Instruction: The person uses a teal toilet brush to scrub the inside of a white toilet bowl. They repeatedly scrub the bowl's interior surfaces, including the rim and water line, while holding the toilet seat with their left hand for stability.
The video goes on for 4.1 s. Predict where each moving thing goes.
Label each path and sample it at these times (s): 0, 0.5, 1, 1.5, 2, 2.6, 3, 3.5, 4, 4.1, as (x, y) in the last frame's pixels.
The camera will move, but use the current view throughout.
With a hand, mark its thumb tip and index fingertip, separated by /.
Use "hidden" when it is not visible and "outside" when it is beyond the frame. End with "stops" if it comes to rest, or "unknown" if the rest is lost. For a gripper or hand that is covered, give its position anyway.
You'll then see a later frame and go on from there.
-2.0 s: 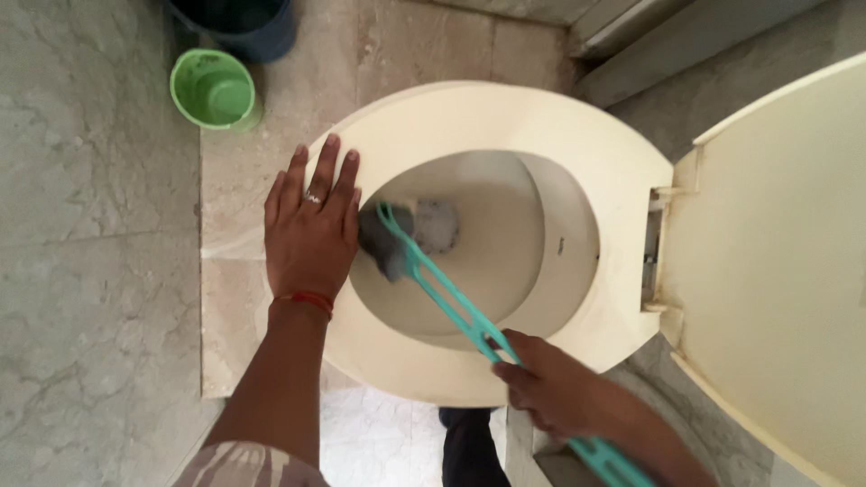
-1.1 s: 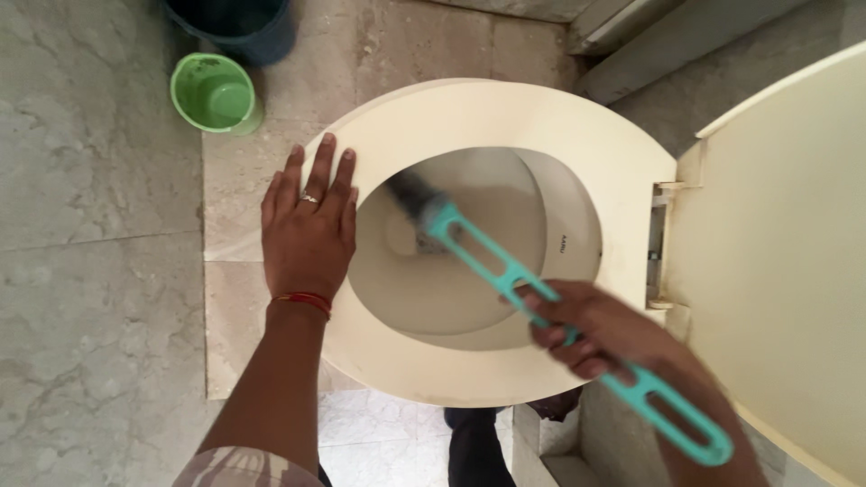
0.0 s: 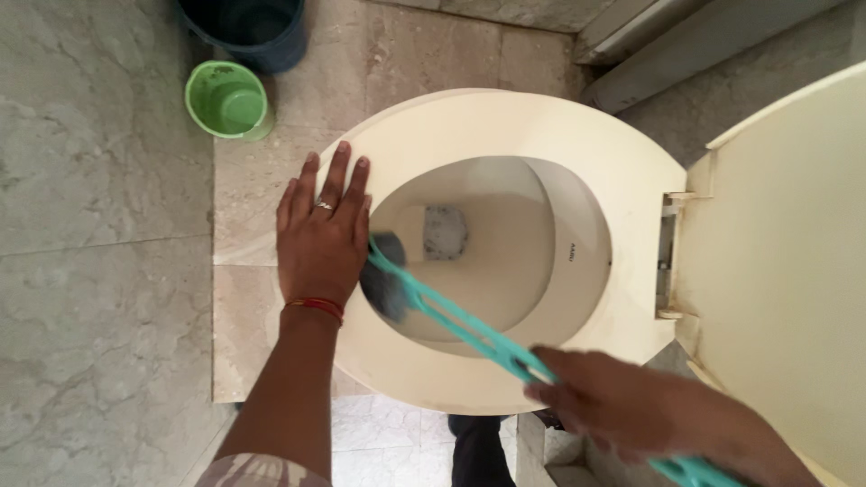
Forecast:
teal toilet brush: (498, 349) (491, 297) (445, 263) (475, 275) (491, 283) (459, 261) (470, 251) (516, 254) (500, 251) (502, 258)
left hand: (366, 200)/(367, 159) (367, 204)/(367, 163) (363, 208)/(362, 165) (366, 200)/(367, 154) (370, 183)/(371, 137) (361, 192)/(361, 151) (357, 184)/(356, 139) (420, 219)/(451, 190) (487, 258)/(538, 236) (488, 262)/(538, 242)
right hand: (533, 389)/(547, 402) (494, 309)/(476, 326) (442, 274)/(441, 274) (495, 317)/(502, 311) (489, 291)/(474, 299) (433, 294)/(451, 288) (458, 296)/(463, 295) (519, 289)/(512, 258) (513, 260)/(503, 253) (509, 263)/(502, 251)

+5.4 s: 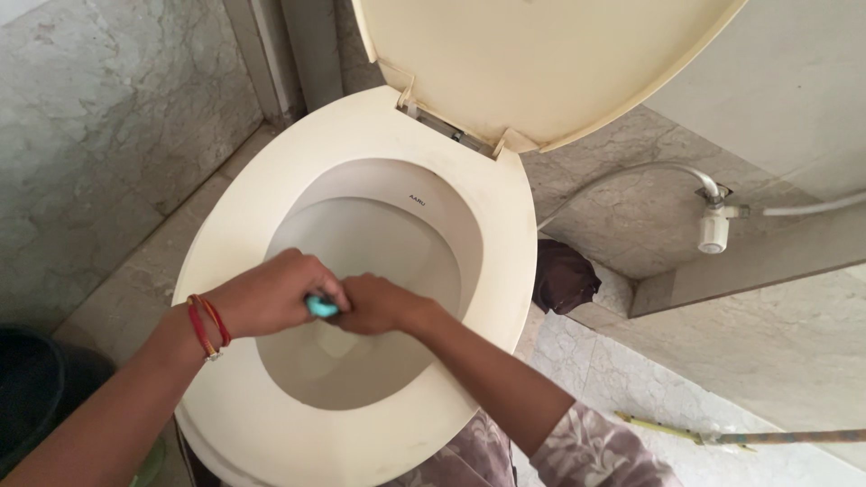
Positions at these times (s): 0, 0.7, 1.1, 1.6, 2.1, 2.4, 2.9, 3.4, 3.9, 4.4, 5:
teal toilet brush: (322, 307) (325, 313) (326, 324) (390, 294) (409, 289) (336, 294) (382, 263) (372, 243) (354, 279) (354, 256) (334, 253)
left hand: (313, 311)/(347, 306) (331, 312)/(348, 301) (317, 315)/(346, 309) (263, 289)/(314, 287) (279, 299)/(309, 300) (301, 296)/(330, 284) (367, 266)/(414, 264) (369, 227)/(388, 213) (340, 274)/(358, 262) (342, 254)/(349, 252) (332, 242)/(327, 233)
right hand: (329, 320)/(336, 314) (337, 324)/(342, 330) (327, 331)/(330, 335) (312, 306)/(312, 314) (336, 303)/(326, 304) (357, 307)/(356, 313) (369, 279)/(367, 279) (373, 251)/(358, 244) (357, 288)/(340, 284) (347, 279)/(341, 279) (317, 278)/(326, 285)

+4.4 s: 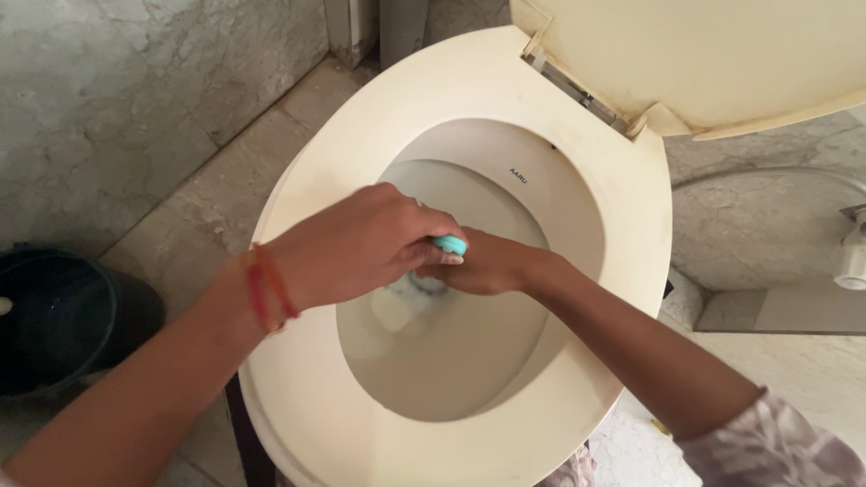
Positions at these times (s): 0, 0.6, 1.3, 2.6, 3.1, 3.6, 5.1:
teal toilet brush: (444, 252) (448, 259) (557, 147) (532, 91) (466, 18) (543, 79) (609, 58)
left hand: (447, 257)/(451, 252) (472, 259)/(456, 239) outside outside outside outside outside
right hand: (424, 273)/(414, 269) (411, 283)/(417, 290) (543, 88)/(547, 106) (487, 77)/(480, 79) (437, 81)/(431, 45) (514, 88)/(508, 81) (553, 72)/(537, 54)

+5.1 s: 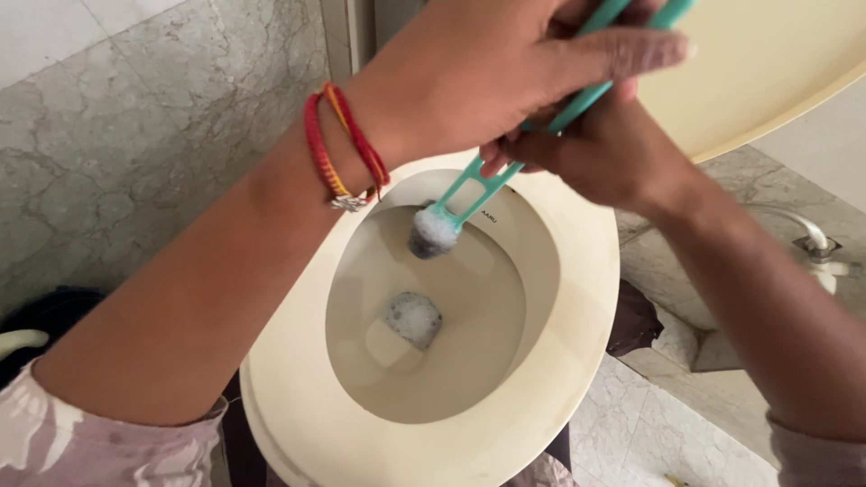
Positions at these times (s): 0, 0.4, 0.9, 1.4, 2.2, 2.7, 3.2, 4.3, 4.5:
teal toilet brush: (528, 135) (505, 152) (437, 147) (434, 128) (474, 213) (474, 220) (501, 218) (473, 273) (451, 280)
left hand: (652, 68)/(622, 56) (669, 62)/(620, 72) outside/(514, 36) outside/(456, 37) (519, 51)/(484, 127) (511, 82)/(483, 150) (554, 65)/(512, 152) (527, 266)/(501, 254) (507, 258)/(488, 251)
right hand: (499, 144)/(488, 132) (481, 169)/(485, 144) (430, 166)/(427, 83) (411, 149)/(426, 127) (453, 200)/(464, 175) (462, 228)/(460, 201) (481, 234)/(479, 194) (444, 291)/(440, 285) (438, 287)/(437, 282)

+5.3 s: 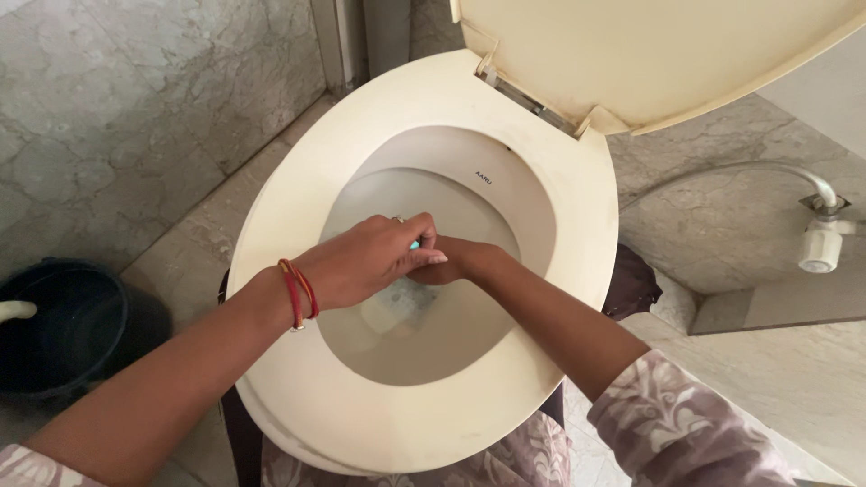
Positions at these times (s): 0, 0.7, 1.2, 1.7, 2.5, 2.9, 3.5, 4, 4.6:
teal toilet brush: (413, 254) (415, 279) (414, 261) (413, 293) (409, 274) (423, 278) (415, 309) (424, 292) (427, 295)
left hand: (442, 249)/(425, 243) (440, 257)/(417, 239) (385, 252)/(398, 247) (417, 269)/(423, 251) (367, 300)/(364, 309) (382, 309)/(386, 319) (383, 319)/(381, 322) (398, 298)/(393, 301) (429, 310)/(404, 304)
right hand: (398, 269)/(397, 271) (406, 277)/(404, 276) (397, 276)/(400, 271) (418, 287)/(417, 275) (422, 295)/(394, 277) (431, 306)/(407, 294) (438, 302)/(412, 298) (437, 314)/(420, 297) (442, 315)/(424, 299)

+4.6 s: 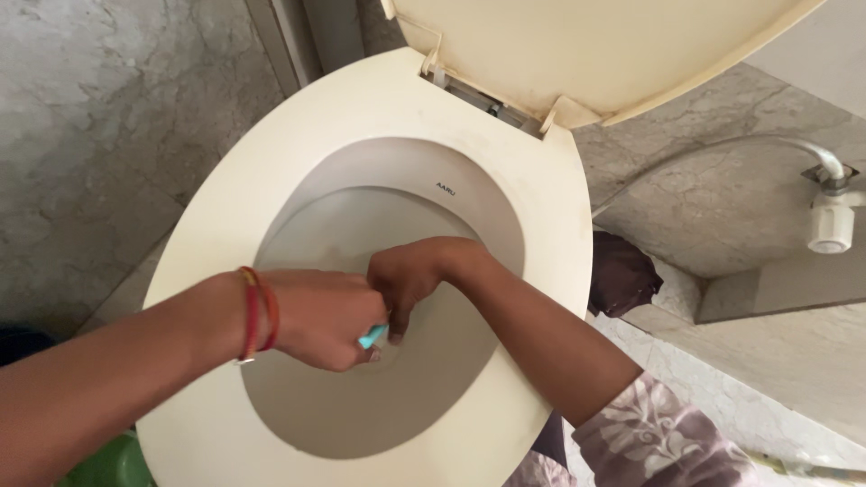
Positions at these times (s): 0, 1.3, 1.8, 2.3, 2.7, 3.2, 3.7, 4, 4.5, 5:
teal toilet brush: (376, 333) (356, 372) (353, 371) (333, 359) (362, 288) (364, 287) (381, 301) (363, 304) (385, 333) (350, 291)
left hand: (368, 359)/(339, 353) (387, 404)/(321, 407) (301, 424)/(336, 421) (305, 355)/(359, 351) (324, 303)/(356, 278) (313, 293)/(322, 296) (346, 292)/(362, 297) (336, 309)/(354, 302) (339, 325)/(342, 326) (310, 303)/(336, 286)
right hand: (400, 351)/(382, 332) (382, 374)/(370, 363) (398, 359)/(349, 342) (377, 365)/(358, 338) (363, 307)/(357, 291) (360, 313)/(363, 300) (385, 319)/(387, 304) (368, 344)/(380, 312) (363, 336)/(371, 314) (348, 318)/(349, 307)

